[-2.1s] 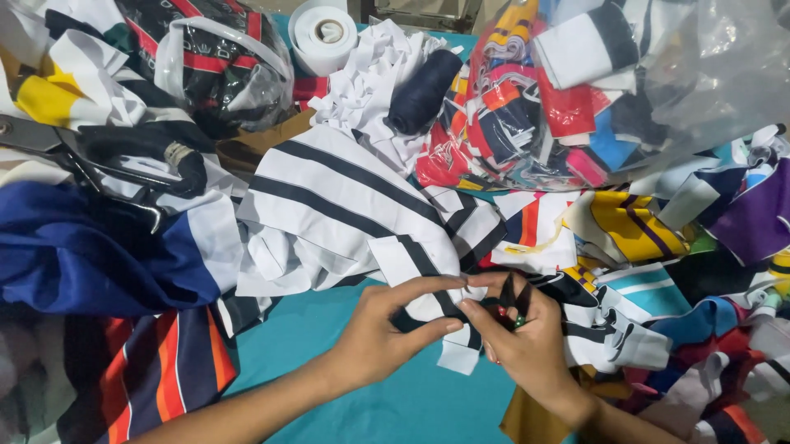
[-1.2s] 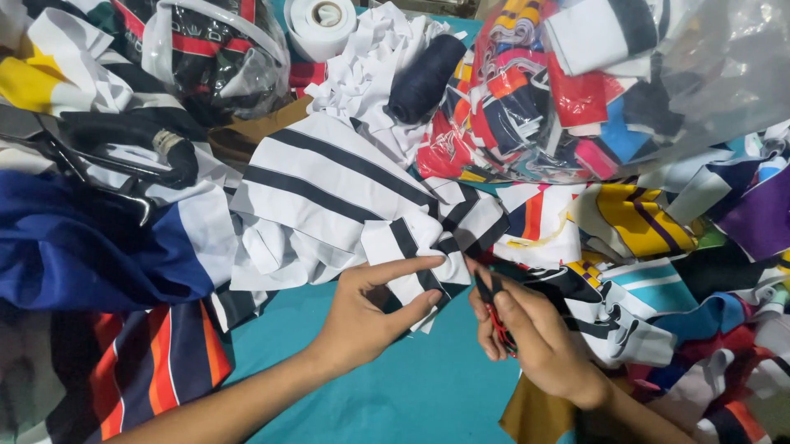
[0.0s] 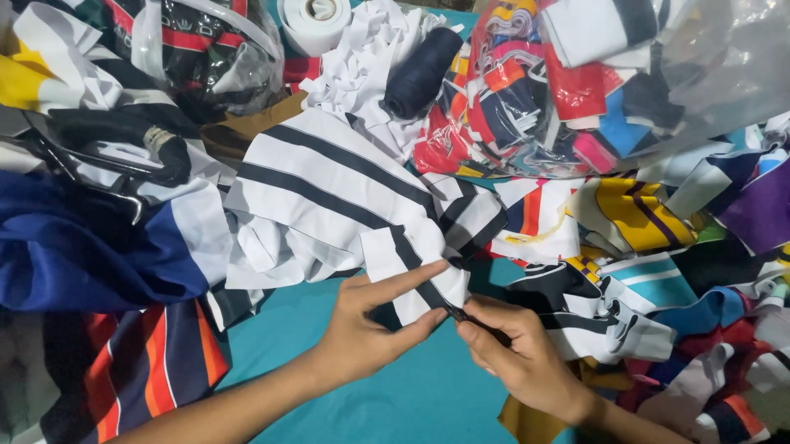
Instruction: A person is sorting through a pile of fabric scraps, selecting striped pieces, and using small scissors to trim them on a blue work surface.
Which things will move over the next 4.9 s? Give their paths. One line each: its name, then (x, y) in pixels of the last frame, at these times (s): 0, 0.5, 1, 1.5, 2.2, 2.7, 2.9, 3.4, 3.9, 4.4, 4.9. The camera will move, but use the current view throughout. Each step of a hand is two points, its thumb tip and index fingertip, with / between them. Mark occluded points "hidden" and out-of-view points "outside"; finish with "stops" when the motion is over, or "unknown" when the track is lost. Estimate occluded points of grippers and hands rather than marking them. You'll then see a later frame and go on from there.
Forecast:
left hand: (445, 312)/(444, 265) (445, 316)/(444, 268) (440, 308)/(436, 255) (446, 314)/(446, 264) (446, 316)/(447, 265) (446, 319)/(445, 271) (448, 321)/(446, 273) (447, 321)/(444, 273) (447, 325)/(445, 277) (449, 326)/(447, 278) (449, 329)/(451, 280)
right hand: (460, 325)/(450, 339) (460, 325)/(454, 340) (462, 324)/(437, 303) (459, 323)/(459, 343) (459, 324)/(454, 341) (458, 324)/(483, 353) (458, 324)/(483, 355) (458, 326)/(472, 356) (459, 326)/(478, 361) (458, 326)/(467, 355) (458, 328)/(456, 352)

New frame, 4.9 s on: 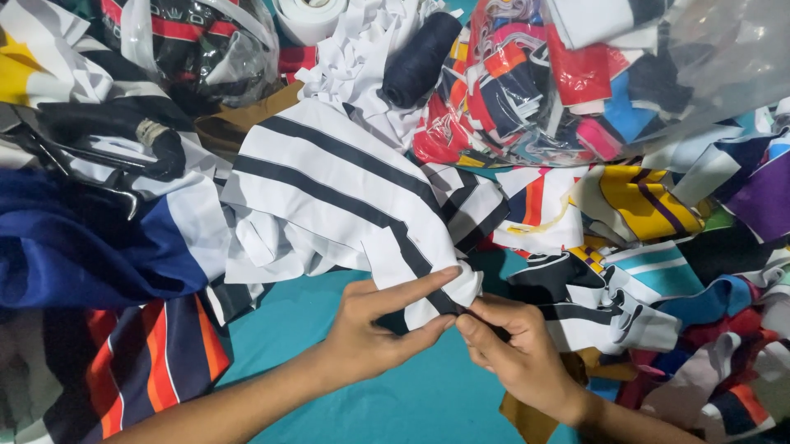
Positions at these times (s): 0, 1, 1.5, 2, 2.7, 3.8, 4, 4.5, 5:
right hand: (460, 319)/(457, 344) (463, 319)/(437, 310) (462, 318)/(442, 325) (462, 318)/(445, 333) (463, 319)/(466, 348) (464, 316)/(479, 351) (463, 316)/(474, 349) (465, 315)/(487, 353) (464, 314)/(487, 354)

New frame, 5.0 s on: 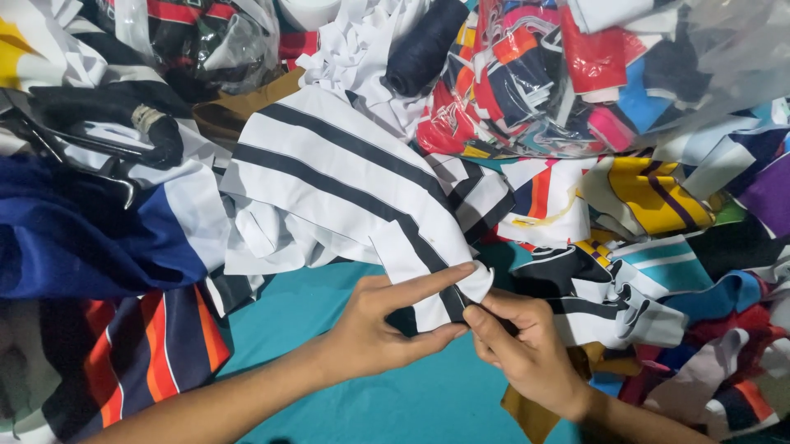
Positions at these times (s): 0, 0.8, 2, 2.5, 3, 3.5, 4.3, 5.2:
white fabric with black stripes: (372, 207) (372, 206) (368, 197) (377, 205) (393, 212) (390, 202) (372, 200) (366, 199)
small thread snips: (491, 314) (491, 314) (499, 304) (490, 302) (520, 282) (524, 265) (495, 288) (488, 274)
left hand: (462, 331)/(466, 267) (462, 330)/(469, 263) (435, 273)/(445, 229) (449, 295)/(445, 216) (361, 202)/(294, 138) (446, 350)/(406, 354) (429, 266)/(431, 232) (422, 265)/(434, 263)
right hand: (468, 310)/(491, 350) (468, 310)/(488, 350) (468, 315)/(472, 318) (458, 309)/(456, 305) (493, 319)/(501, 237) (509, 288)/(520, 288) (466, 304)/(450, 288) (489, 275)/(487, 254)

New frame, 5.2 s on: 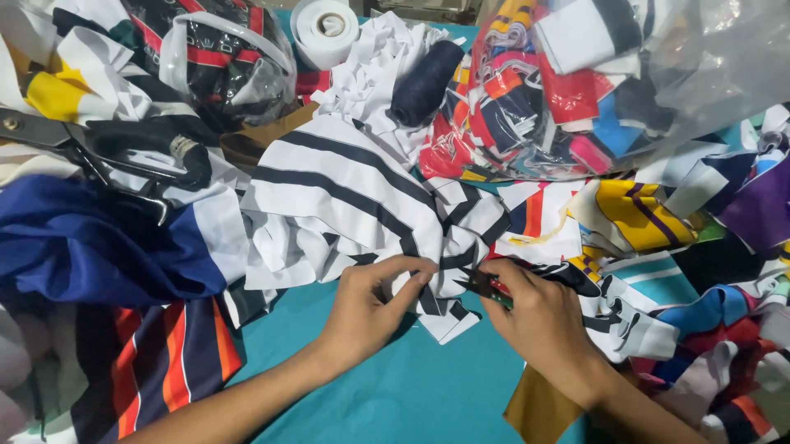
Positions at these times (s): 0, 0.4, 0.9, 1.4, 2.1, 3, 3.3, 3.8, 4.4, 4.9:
small thread snips: (488, 287) (491, 280) (483, 300) (470, 327) (459, 327) stops
left hand: (425, 276)/(436, 274) (430, 279)/(435, 266) (429, 283)/(430, 245) (429, 291)/(420, 234) (437, 305)/(428, 249) (443, 311)/(434, 257) (444, 312)/(433, 258) (444, 311)/(431, 256) (440, 313)/(433, 263) (440, 322)/(429, 276)
right hand: (489, 288)/(487, 268) (500, 287)/(490, 264) (492, 296)/(455, 301) (479, 306)/(428, 316) (468, 321)/(464, 359) (464, 322)/(454, 357) (465, 322)/(455, 357) (462, 323)/(457, 357) (464, 324)/(462, 360) (460, 335)/(454, 362)

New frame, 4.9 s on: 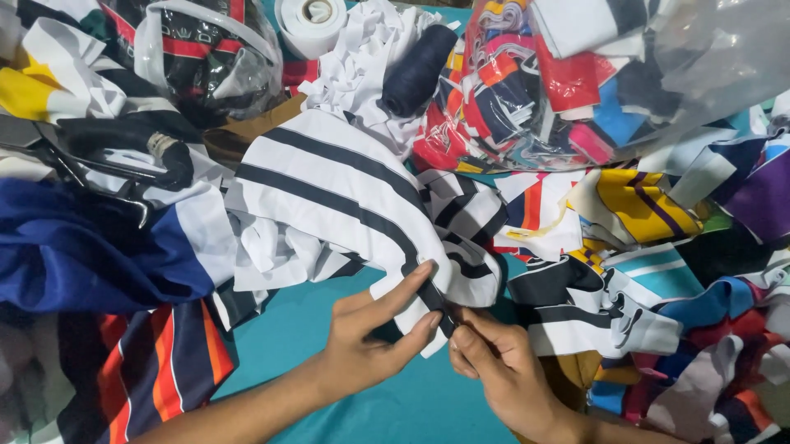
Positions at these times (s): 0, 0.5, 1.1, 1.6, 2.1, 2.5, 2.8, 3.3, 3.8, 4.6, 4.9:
left hand: (435, 316)/(423, 269) (439, 318)/(426, 272) (438, 319)/(425, 271) (441, 322)/(430, 274) (441, 323)/(431, 273) (442, 322)/(432, 273) (442, 323)/(432, 273) (441, 324)/(432, 274) (443, 325)/(434, 274) (430, 296)/(419, 240) (432, 304)/(419, 248)
right hand: (457, 329)/(452, 356) (459, 328)/(459, 359) (460, 328)/(447, 351) (460, 328)/(453, 354) (462, 328)/(454, 355) (461, 329)/(456, 355) (461, 331)/(450, 356) (461, 330)/(455, 359) (463, 327)/(474, 366) (468, 316)/(466, 351) (464, 320)/(446, 343)

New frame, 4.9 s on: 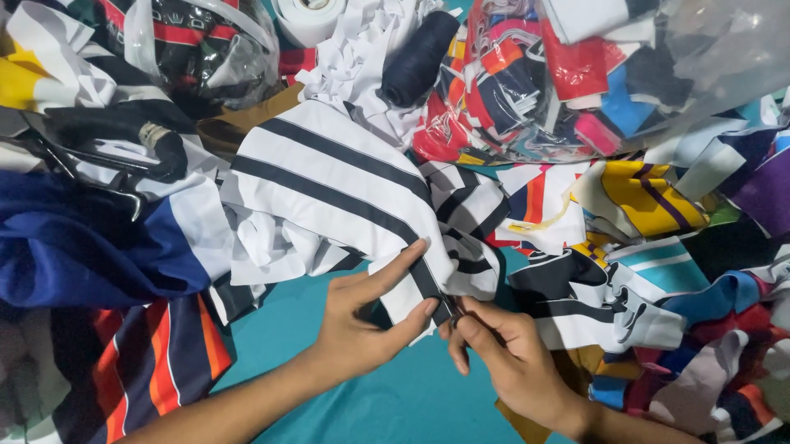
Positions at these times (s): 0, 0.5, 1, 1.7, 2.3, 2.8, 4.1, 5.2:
left hand: (433, 301)/(419, 243) (434, 305)/(419, 250) (436, 307)/(421, 252) (437, 310)/(421, 258) (439, 312)/(424, 260) (439, 315)/(426, 263) (441, 318)/(428, 265) (442, 314)/(429, 258)
right hand: (465, 316)/(446, 340) (460, 322)/(443, 340) (460, 324)/(440, 337) (461, 324)/(441, 338) (461, 324)/(449, 346) (461, 321)/(465, 356) stops

